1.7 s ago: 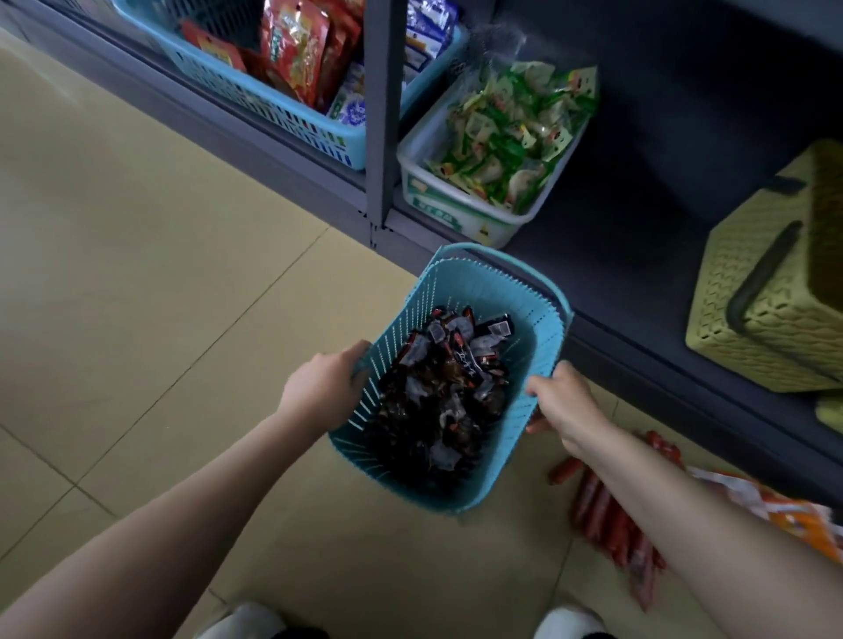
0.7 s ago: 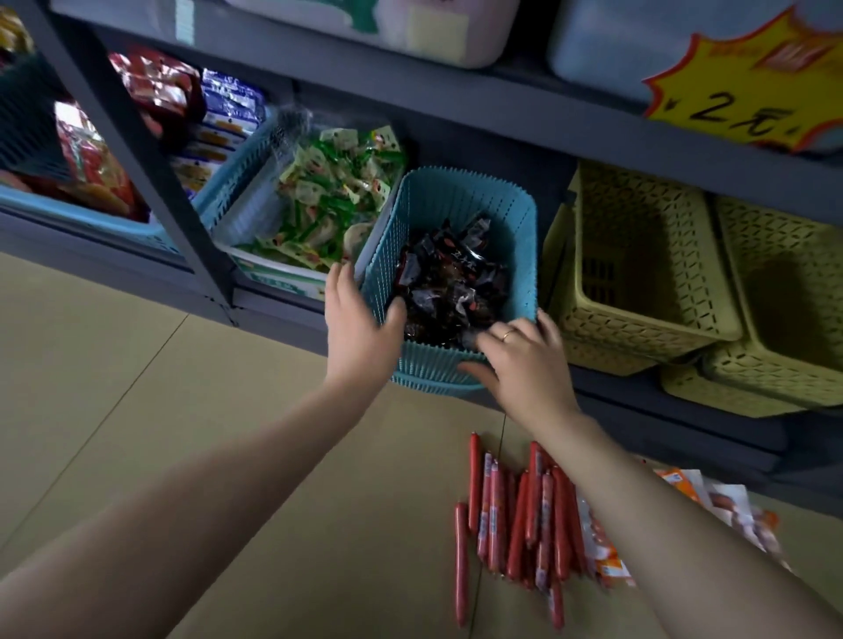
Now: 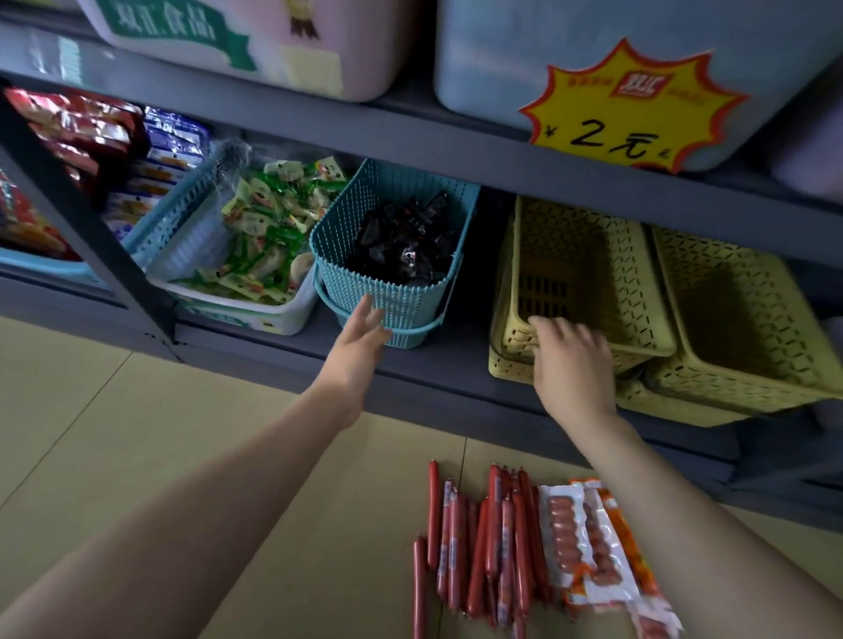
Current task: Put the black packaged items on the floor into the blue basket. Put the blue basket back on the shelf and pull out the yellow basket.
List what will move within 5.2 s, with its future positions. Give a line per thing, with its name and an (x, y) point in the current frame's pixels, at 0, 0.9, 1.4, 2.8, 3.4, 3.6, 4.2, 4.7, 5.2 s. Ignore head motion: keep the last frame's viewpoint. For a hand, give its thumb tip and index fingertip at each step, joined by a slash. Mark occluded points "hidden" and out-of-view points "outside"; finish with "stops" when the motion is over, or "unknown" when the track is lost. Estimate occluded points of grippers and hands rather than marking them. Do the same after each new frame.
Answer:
yellow plastic basket: (580, 290) (430, 466) (238, 530) (207, 492) stops
bunch of red sausage sticks: (427, 547) (427, 547) (427, 547) (427, 547) (447, 518) (430, 485) (205, 467) (190, 464) (235, 480)
bunch of red sausage sticks: (511, 540) (511, 540) (511, 540) (511, 540) (513, 515) (503, 512) (244, 471) (218, 520) (242, 534)
left hand: (389, 330)/(374, 295) (296, 400)/(307, 382) (160, 441)/(148, 443) (418, 521)/(397, 513) (446, 535)/(434, 534) (436, 503)/(427, 498) (222, 482)/(221, 465) (199, 485)/(215, 463) (382, 525)/(398, 493)
right hand: (542, 358)/(535, 318) (457, 380)/(453, 353) (286, 370)/(287, 347) (508, 516)/(512, 514) (498, 525)/(519, 521) (496, 518)/(511, 512) (230, 433)/(237, 437) (236, 460)/(257, 447) (459, 511)/(469, 485)

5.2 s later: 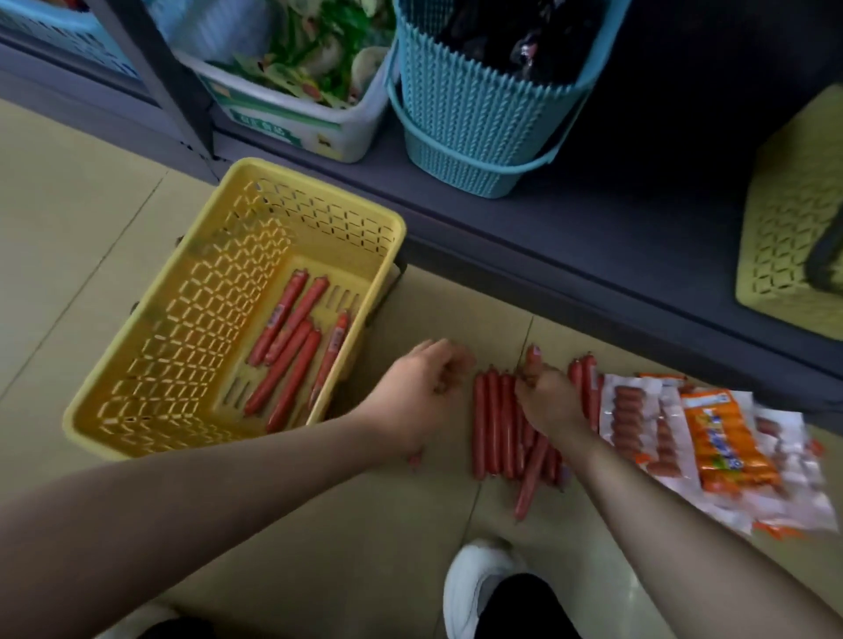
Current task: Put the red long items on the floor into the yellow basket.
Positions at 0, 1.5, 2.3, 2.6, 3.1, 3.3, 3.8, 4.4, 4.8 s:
bunch of red sausage sticks: (490, 422) (392, 323) (287, 336) (287, 336) (287, 336) (287, 336) (287, 336) hidden hidden
bunch of red sausage sticks: (533, 422) (514, 333) (324, 292) (324, 292) (324, 292) (324, 292) (324, 292) hidden hidden
bunch of red sausage sticks: hidden (487, 422) (487, 422) (487, 422) (494, 404) (494, 406) (444, 372) (268, 318) (251, 326)
bunch of red sausage sticks: hidden hidden hidden (564, 423) (526, 401) (524, 397) (532, 366) (316, 292) (285, 315)
left hand: (450, 386)/(468, 358) (439, 317)/(428, 290) (278, 256)/(297, 247) (464, 338)/(485, 327) (508, 409)/(475, 400) (512, 408)/(491, 412) (484, 365)/(465, 343) (257, 322)/(254, 303) (381, 343)/(404, 311)
right hand: (517, 385)/(530, 363) (493, 331)/(509, 321) (385, 277)/(358, 257) (564, 390)/(567, 390) (518, 420)/(547, 386) (522, 411)/(539, 400) (514, 343)/(518, 352) (274, 295)/(291, 284) (496, 375)/(486, 377)

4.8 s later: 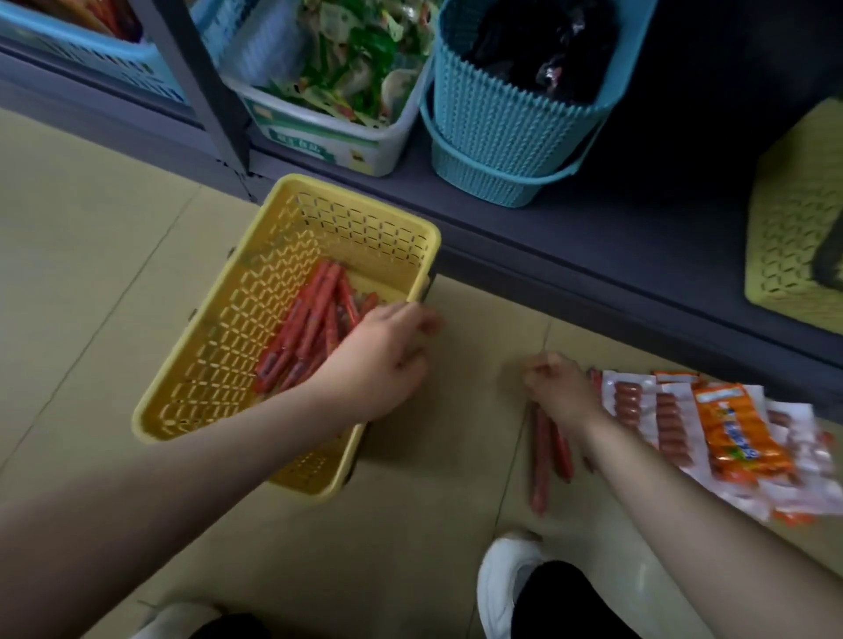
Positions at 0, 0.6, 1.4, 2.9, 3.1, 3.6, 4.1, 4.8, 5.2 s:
yellow plastic basket: (290, 332) (290, 332) (290, 332) (290, 332) (290, 332) (317, 344) (515, 352) (757, 173) (747, 150)
bunch of red sausage sticks: (551, 448) (552, 412) (552, 396) (296, 304) (305, 327) (297, 349) hidden hidden hidden
left hand: (426, 342)/(446, 312) (533, 434)/(514, 422) (569, 359)/(568, 358) (315, 305)/(291, 287) (321, 367)/(338, 313) (257, 321)/(224, 237) (421, 368)/(436, 305) (644, 180)/(617, 155) (695, 284)/(734, 233)
right hand: (522, 373)/(513, 375) (564, 408)/(575, 397) (566, 344)/(535, 340) (386, 301)/(386, 275) (398, 317)/(421, 283) (399, 318)/(402, 314) (628, 311)/(626, 300) (762, 318)/(761, 261) (750, 258)/(738, 236)

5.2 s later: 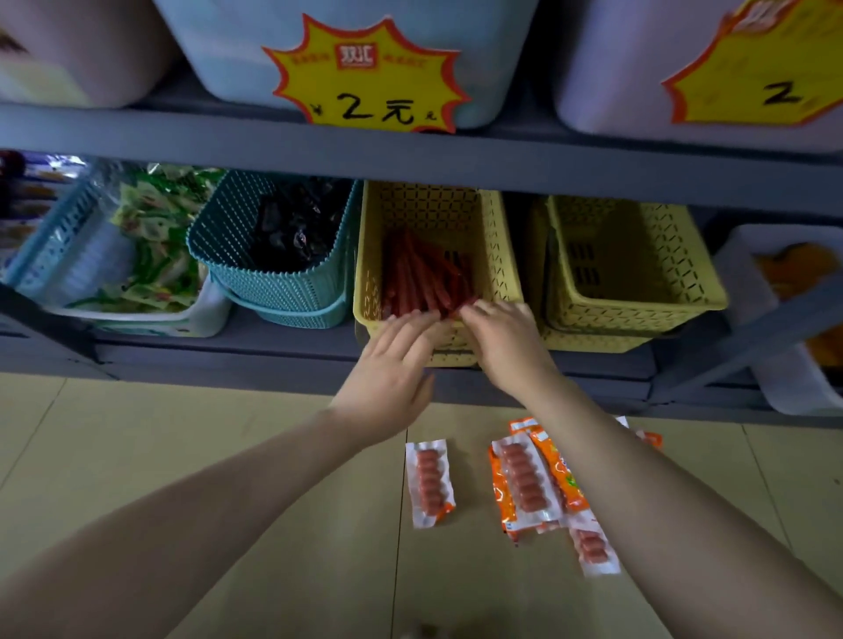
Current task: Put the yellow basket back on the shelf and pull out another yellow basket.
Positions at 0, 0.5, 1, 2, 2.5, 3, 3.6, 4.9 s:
yellow plastic basket: (622, 274) (624, 273) (593, 344) (338, 519) (261, 472) (237, 480) stops
white and orange mini sausage pack: (429, 482) (429, 482) (429, 482) (429, 482) (429, 482) (427, 485) (298, 419) (255, 507)
bunch of orange and white sausage packs: (522, 481) (522, 481) (522, 481) (522, 481) (522, 481) (522, 481) (522, 481) (512, 463)
left hand: (425, 377)/(441, 330) (437, 346)/(444, 270) (522, 333)/(503, 323) (290, 432)/(290, 398) (181, 452)/(173, 430) (335, 456)/(348, 422) (292, 414)/(284, 405) (483, 487)/(473, 472)
right hand: (480, 336)/(465, 323) (599, 326)/(607, 284) (504, 434)/(491, 409) (359, 362)/(366, 352) (408, 410)/(405, 400) (415, 467)/(428, 454) (324, 406)/(312, 408) (496, 461)/(500, 438)

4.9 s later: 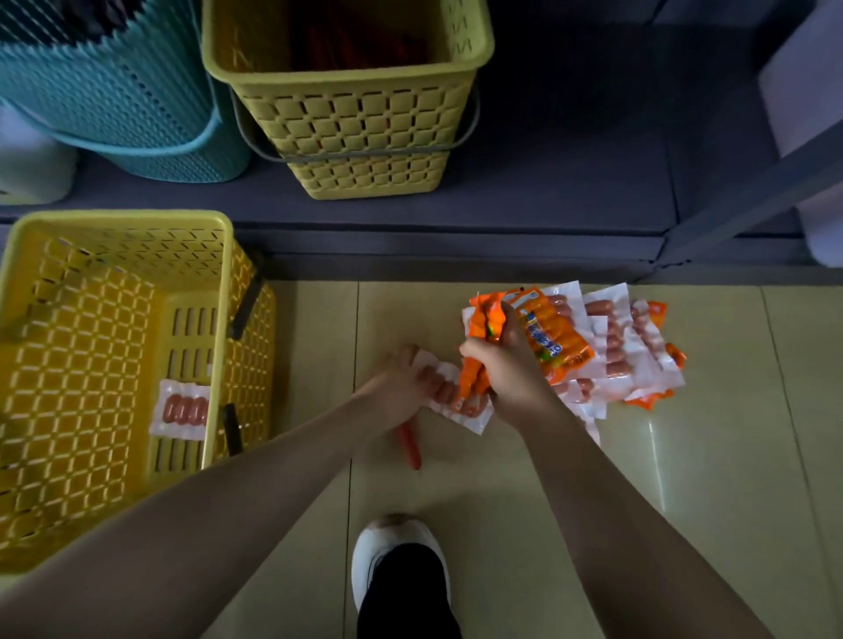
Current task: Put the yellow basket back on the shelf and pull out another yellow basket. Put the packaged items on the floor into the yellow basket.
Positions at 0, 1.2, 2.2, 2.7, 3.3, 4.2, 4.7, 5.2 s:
single red sausage stick: (410, 443) (297, 486) outside hidden hidden hidden hidden hidden
bunch of orange and white sausage packs: (479, 345) (435, 378) (334, 261) (140, 308) (230, 355) stops
white and orange mini sausage pack: (452, 393) (400, 393) (400, 393) (414, 392) (426, 391) (415, 308) (398, 322) (176, 347)
orange mini sausage pack: (551, 336) (551, 336) (551, 336) (551, 336) (551, 336) (551, 336) (525, 318) (317, 305)
left hand: (445, 375)/(435, 359) (290, 457)/(317, 436) outside (32, 335)/(68, 325) (251, 397)/(236, 326) (432, 313)/(430, 301) (405, 312)/(407, 312) (164, 335)/(178, 334)
right hand: (458, 345)/(464, 317) (408, 375)/(420, 339) (265, 204)/(252, 208) outside/(57, 243) (422, 371)/(445, 348) (435, 321)/(421, 332) (521, 332)/(562, 301) (304, 295)/(331, 274)

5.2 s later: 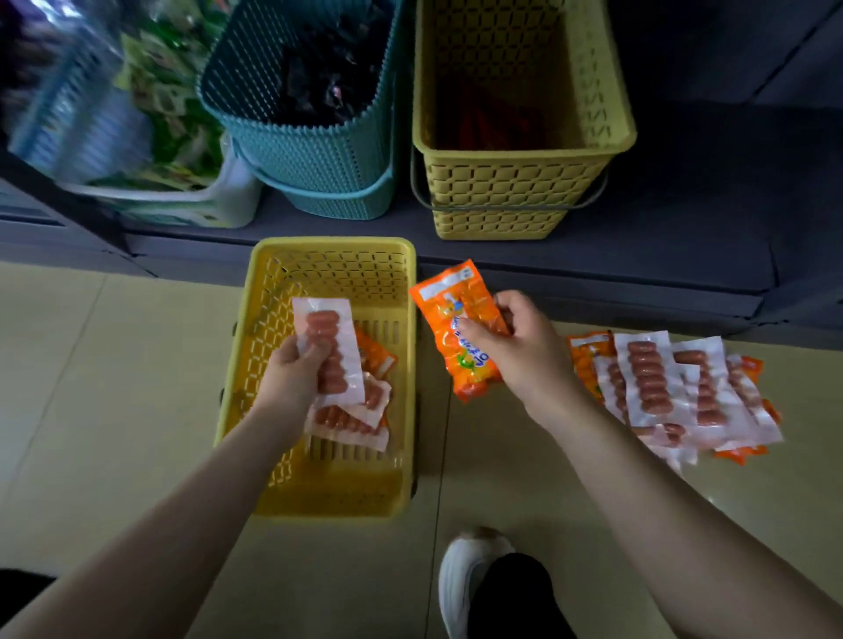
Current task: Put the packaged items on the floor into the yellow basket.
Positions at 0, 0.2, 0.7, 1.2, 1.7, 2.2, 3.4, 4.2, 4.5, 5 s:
white and orange mini sausage pack: (328, 349) (331, 389) (334, 345) (334, 345) (334, 345) (334, 345) (334, 345) hidden hidden hidden
orange mini sausage pack: (461, 327) (383, 324) (377, 401) (377, 401) (377, 401) (377, 401) hidden hidden hidden hidden
white and orange mini sausage pack: (651, 377) (651, 377) (649, 366) (635, 361) (527, 348) (334, 391) (331, 435) (331, 435) (331, 435) hidden
white and orange mini sausage pack: hidden hidden hidden (630, 428) (615, 398) (426, 335) (367, 342) (367, 342) (367, 342) hidden
white and orange mini sausage pack: hidden hidden hidden hidden hidden (645, 406) (556, 366) (434, 316) (320, 356) (322, 344)
orange mini sausage pack: (587, 362) (587, 362) (587, 362) (587, 362) (587, 362) (587, 362) (587, 362) (569, 379) (397, 340) (344, 356)
left hand: (328, 338)/(334, 339) (315, 373)/(331, 357) (492, 359)/(509, 336) (597, 377)/(578, 370) (521, 325)/(514, 312) (341, 354)/(339, 370) (544, 346)/(549, 351) (433, 275)/(434, 283) (332, 331)/(336, 343) (439, 325)/(454, 314)
right hand: (458, 317)/(477, 303) (379, 321)/(394, 295) (616, 380)/(645, 372) (605, 379)/(633, 354) (607, 394)/(630, 368) (405, 322)/(411, 294) (554, 352)/(564, 330) (556, 372)/(569, 331) (391, 308)/(408, 269) (574, 396)/(587, 388)

